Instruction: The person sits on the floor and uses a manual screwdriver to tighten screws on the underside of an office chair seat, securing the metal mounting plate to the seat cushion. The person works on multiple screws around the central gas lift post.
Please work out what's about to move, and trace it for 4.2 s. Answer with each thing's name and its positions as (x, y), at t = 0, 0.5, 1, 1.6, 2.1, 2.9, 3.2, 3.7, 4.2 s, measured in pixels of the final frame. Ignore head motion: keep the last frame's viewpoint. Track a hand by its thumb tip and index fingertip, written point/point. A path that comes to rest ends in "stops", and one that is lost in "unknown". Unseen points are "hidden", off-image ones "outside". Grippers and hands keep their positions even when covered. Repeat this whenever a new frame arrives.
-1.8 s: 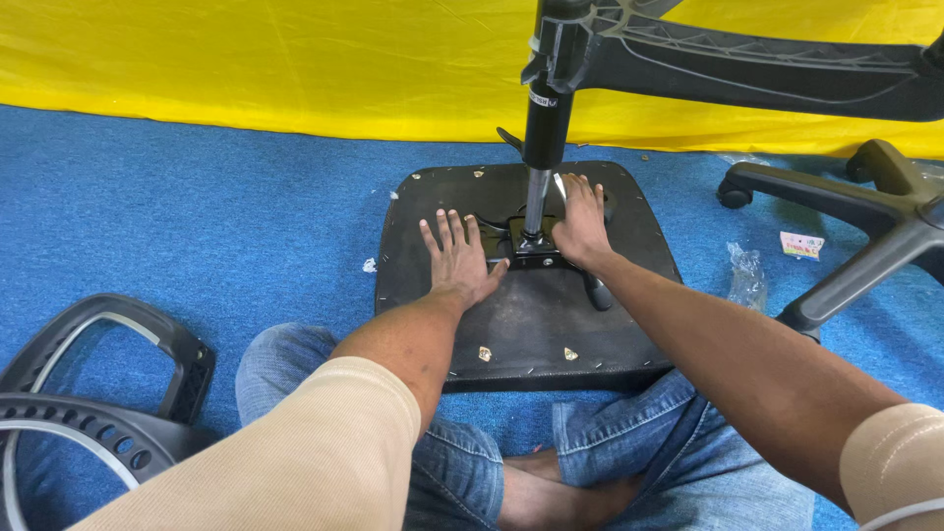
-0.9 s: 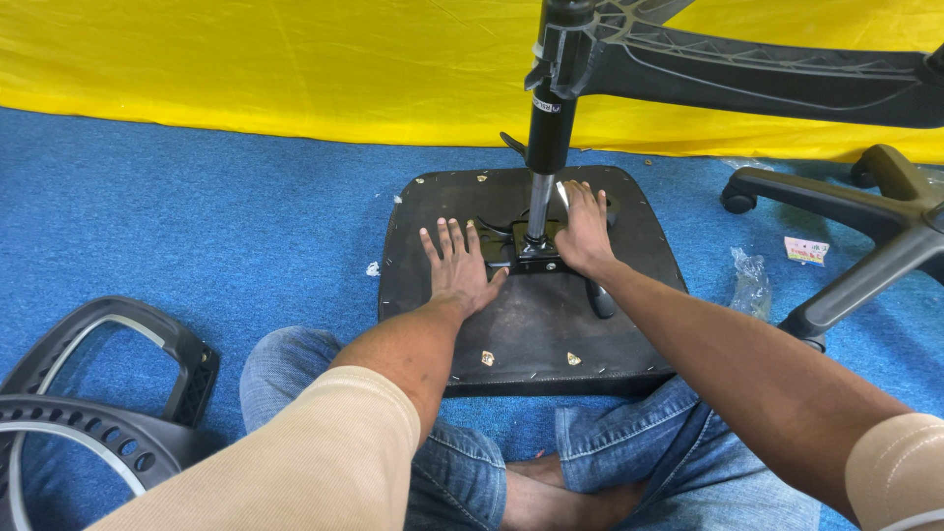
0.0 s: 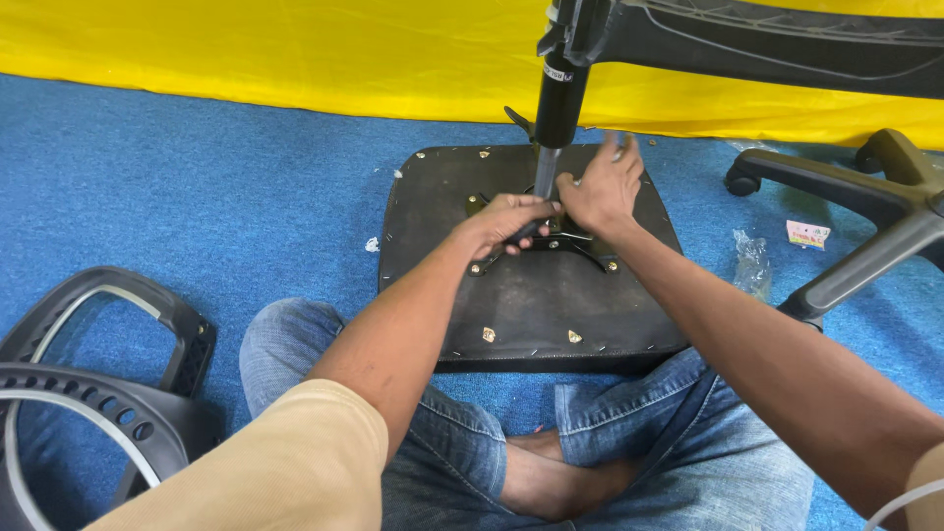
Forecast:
black-handled screwdriver: (524, 230) (515, 186) (511, 195) (494, 216) (489, 217) (482, 225) stops
left hand: (560, 209)/(554, 219) (522, 175)/(524, 183) (473, 275)/(477, 262) (472, 276)/(470, 265) stops
right hand: (571, 182)/(615, 138) (522, 207)/(529, 175) (507, 194)/(527, 168) (487, 212)/(501, 192) (480, 212)/(497, 191) (488, 223)/(501, 192) (482, 229)/(475, 207) (443, 204)/(496, 213) (478, 237)/(469, 223)

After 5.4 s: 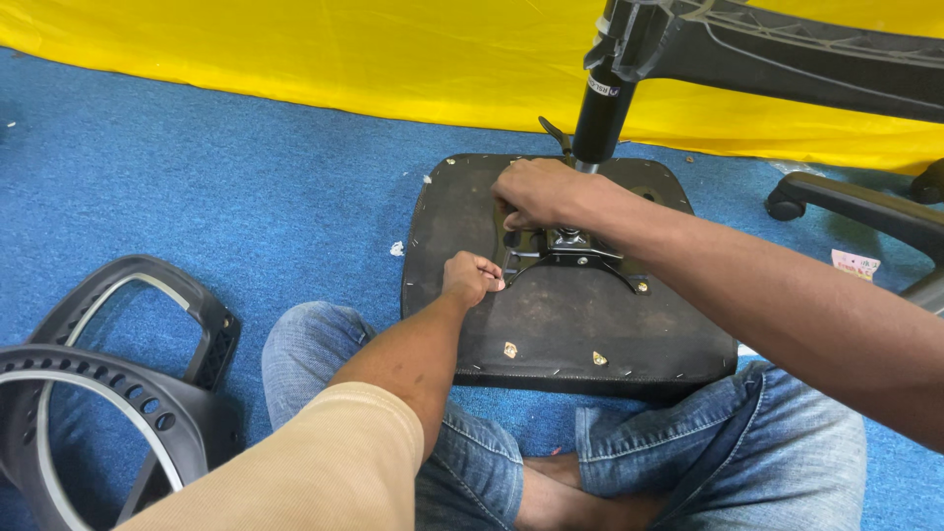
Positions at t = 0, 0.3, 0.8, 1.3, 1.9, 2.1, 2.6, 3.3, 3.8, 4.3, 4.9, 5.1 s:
right hand: (511, 228)/(512, 212) (514, 243)/(493, 220) (510, 245)/(493, 227) (513, 247)/(502, 222) (507, 226)/(515, 215) (517, 237)/(507, 223) (512, 222)/(531, 206) (508, 235)/(506, 219) (503, 210)/(517, 212) (507, 232)/(514, 226) (507, 223)/(538, 217) (510, 227)/(516, 209)

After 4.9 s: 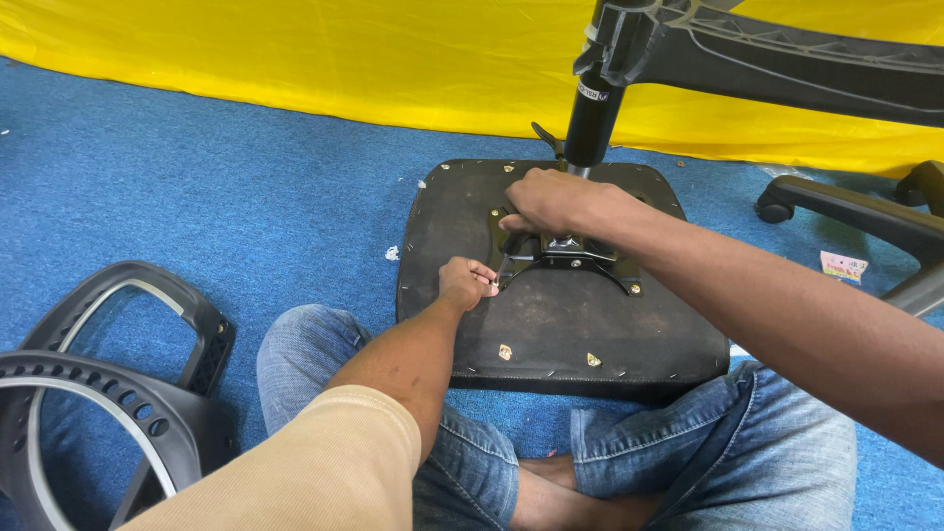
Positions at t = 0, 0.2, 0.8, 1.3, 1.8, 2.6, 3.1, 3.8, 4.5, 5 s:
right hand: (502, 227)/(533, 221) (506, 231)/(511, 213) (501, 229)/(509, 214) (495, 196)/(534, 193) (508, 251)/(502, 226) (505, 249)/(505, 216) (513, 201)/(539, 217) (513, 206)/(538, 226) (503, 256)/(497, 207) (509, 249)/(496, 232)

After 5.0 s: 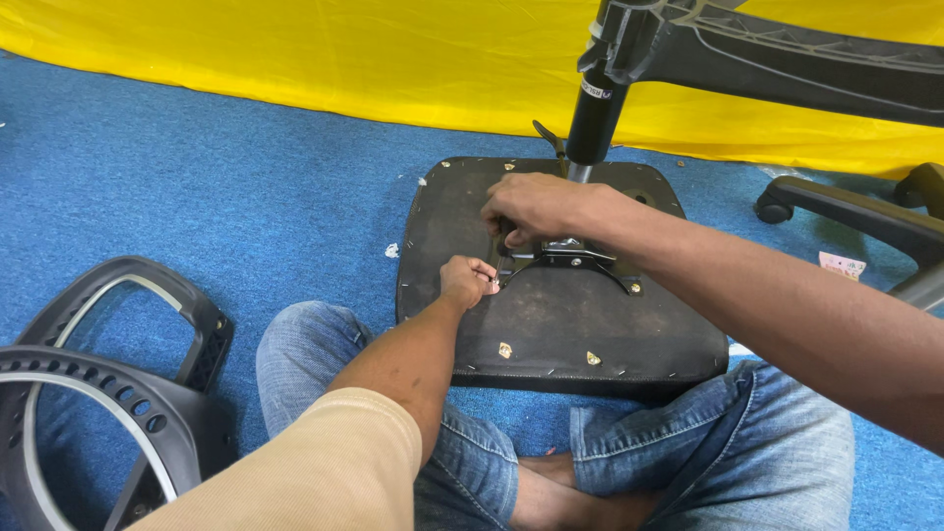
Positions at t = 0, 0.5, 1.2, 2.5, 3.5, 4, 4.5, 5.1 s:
right hand: (512, 247)/(499, 231) (511, 240)/(530, 229) (504, 240)/(531, 226) (510, 241)/(536, 228) (514, 252)/(486, 217) (512, 254)/(494, 231) (511, 246)/(514, 225) (506, 228)/(529, 217)

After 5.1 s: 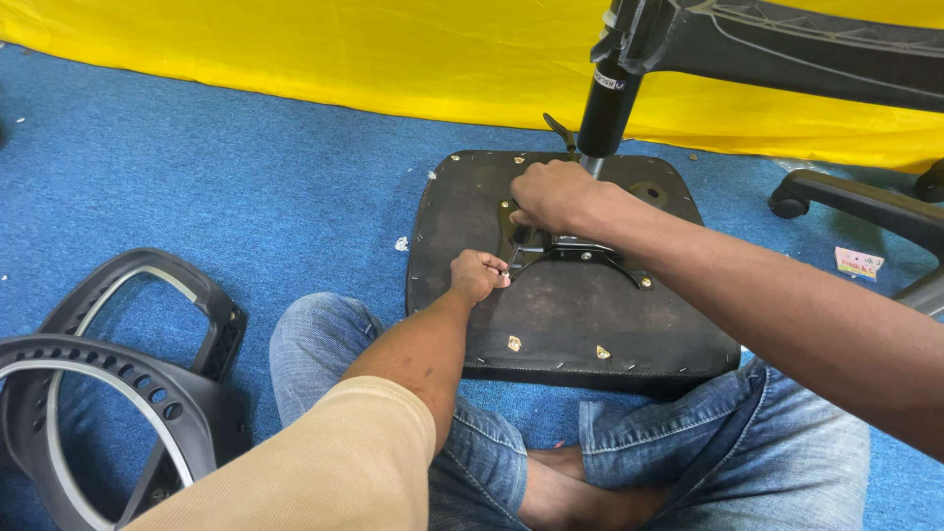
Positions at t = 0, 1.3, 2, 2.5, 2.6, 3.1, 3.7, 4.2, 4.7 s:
right hand: (515, 223)/(539, 211) (523, 224)/(552, 212) (515, 226)/(548, 216) (503, 213)/(543, 201) (513, 210)/(555, 213) (507, 225)/(533, 179) (498, 214)/(532, 184) (515, 240)/(500, 210) (523, 243)/(516, 223)

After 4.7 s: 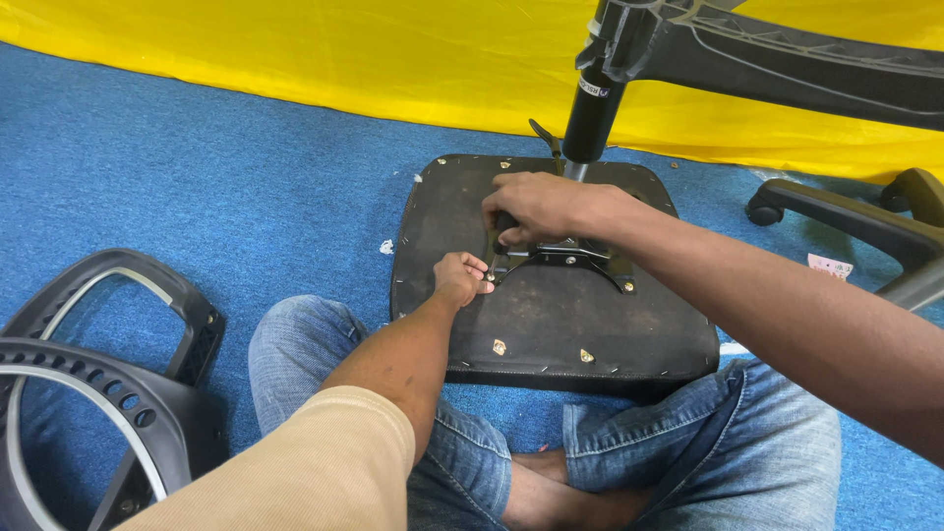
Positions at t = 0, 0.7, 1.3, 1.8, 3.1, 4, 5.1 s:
right hand: (508, 246)/(501, 226) (510, 240)/(498, 225) (508, 241)/(502, 211) (501, 225)/(514, 209) (502, 231)/(500, 207) (481, 219)/(512, 190) (482, 216)/(508, 189)

